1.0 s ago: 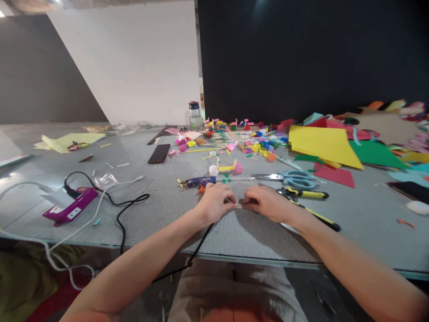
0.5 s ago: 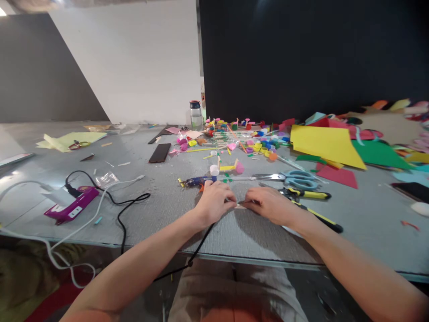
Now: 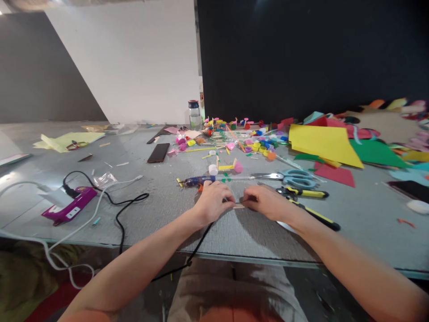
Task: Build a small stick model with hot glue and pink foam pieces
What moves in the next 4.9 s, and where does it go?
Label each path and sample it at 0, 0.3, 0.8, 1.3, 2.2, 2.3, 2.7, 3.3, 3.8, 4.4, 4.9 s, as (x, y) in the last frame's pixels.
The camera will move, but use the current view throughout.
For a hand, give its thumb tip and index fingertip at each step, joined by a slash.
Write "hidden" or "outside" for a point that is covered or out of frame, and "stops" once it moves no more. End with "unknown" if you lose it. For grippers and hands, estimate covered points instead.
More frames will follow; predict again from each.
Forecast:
left hand: (236, 203)/(233, 206) (237, 203)/(233, 207) (237, 206)/(233, 208) (236, 205)/(232, 209) (229, 192)/(229, 194) (232, 199)/(231, 197) (237, 206)/(233, 206) (235, 205)/(233, 205) (231, 198)/(230, 197) (232, 195)/(233, 198) (231, 193)/(231, 196)

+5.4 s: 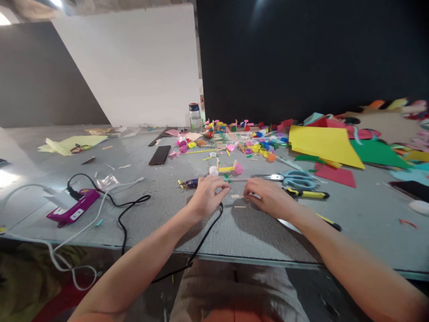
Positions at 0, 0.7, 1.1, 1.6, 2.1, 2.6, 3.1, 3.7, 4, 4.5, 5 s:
blue hot glue gun: (193, 183) (194, 190) (191, 182) (286, 193) (307, 183) (395, 181) (407, 195) (418, 208) (338, 199) (368, 205) (401, 212)
thin short wooden stick: (236, 196) (236, 196) (236, 196) (236, 196) (244, 200) (255, 205) (268, 211) (259, 204) (251, 198) stops
wider short wooden stick piece: (240, 207) (240, 207) (240, 207) (240, 207) (240, 207) (240, 207) (259, 216) (248, 206) stops
short yellow stick: (181, 184) hidden hidden (255, 184) (262, 169) (294, 164) (300, 179) (306, 191) (245, 218) (228, 221) hidden
left hand: (230, 188)/(231, 192) (186, 159)/(193, 155) (163, 166)/(159, 157) (228, 195)/(235, 191) (262, 231)/(270, 235) (269, 217)/(265, 216) (259, 213)/(259, 212) (248, 201)/(250, 201) (245, 187)/(249, 185) (226, 223)/(220, 226) (206, 150)/(207, 153)
right hand: (246, 195)/(247, 198) (211, 193)/(223, 197) (215, 186)/(223, 192) (293, 201)/(294, 207) (301, 194)/(299, 199) (363, 204)/(364, 199) unknown

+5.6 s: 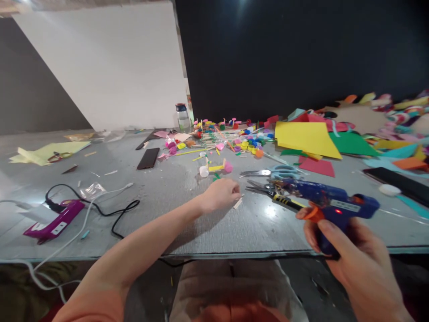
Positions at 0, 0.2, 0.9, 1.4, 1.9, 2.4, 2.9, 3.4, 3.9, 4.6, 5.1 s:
blue hot glue gun: (330, 201) (329, 201) (292, 194) (283, 189) (275, 187) (279, 188) (294, 192) (291, 192) (296, 193) (266, 195) (266, 195)
thin short wooden stick: (241, 195) (242, 197) (228, 187) (227, 188) (226, 188) (224, 198) (228, 196) (233, 195) (238, 193) (219, 190) (217, 192)
wider short wooden stick piece: (238, 203) (238, 203) (238, 203) (238, 203) (238, 203) (238, 203) (242, 203) (243, 202) (230, 196) stops
left hand: (239, 196)/(238, 199) (237, 196)/(238, 198) (234, 193)/(230, 183) (231, 192)/(232, 184) (232, 193)/(234, 184) (228, 193)/(228, 192) (244, 207)/(238, 207) (244, 204)/(239, 204) (235, 190)/(235, 190) (223, 186)/(223, 187) (223, 187)/(225, 188)
right hand: (316, 220)/(314, 217) (316, 219)/(312, 217) (285, 210)/(280, 213) (274, 203)/(269, 205) (268, 200)/(265, 203) (273, 201)/(268, 203) (287, 206)/(280, 208) (283, 206)/(277, 207) (289, 206)/(281, 205) (261, 208)/(263, 218) (261, 208)/(260, 216)

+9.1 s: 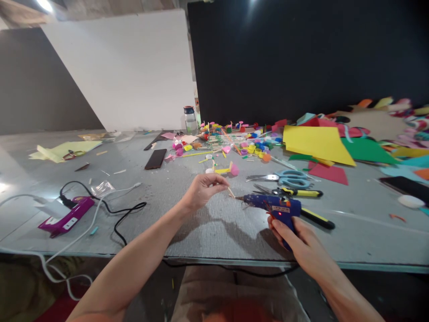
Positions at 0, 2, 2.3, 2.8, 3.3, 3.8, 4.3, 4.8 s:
blue hot glue gun: (278, 207) (178, 179) stops
thin short wooden stick: (231, 192) (169, 171) (198, 176) (226, 192) (227, 189) (228, 193) (229, 194) (229, 203)
wider short wooden stick piece: (237, 199) (237, 199) (237, 199) (237, 197) (231, 193) (229, 196) (230, 199) (232, 207)
left hand: (227, 187)/(228, 187) (163, 168)/(162, 165) (193, 173)/(193, 172) (222, 187)/(223, 188) (225, 189)/(225, 190) (226, 189)/(225, 190) (227, 191)/(225, 192) (227, 196)/(230, 199)
right hand: (272, 219)/(270, 228) (172, 173)/(180, 183) (224, 188)/(231, 194) (237, 193)/(240, 197) (231, 193)/(236, 197) (230, 196)/(237, 200) (231, 199)/(235, 202) (238, 203)/(233, 204)

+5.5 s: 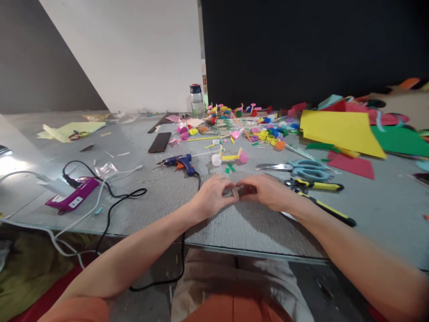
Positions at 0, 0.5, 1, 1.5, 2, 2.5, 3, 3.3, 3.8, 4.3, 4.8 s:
right hand: (240, 198)/(238, 195) (238, 198)/(236, 196) (237, 197)/(231, 191) (236, 198)/(231, 193) (241, 194)/(238, 197) (240, 189)/(239, 191) (238, 197)/(239, 195) (239, 198)/(240, 194) (241, 196)/(242, 192) (241, 196)/(241, 193) (242, 191)/(242, 191)

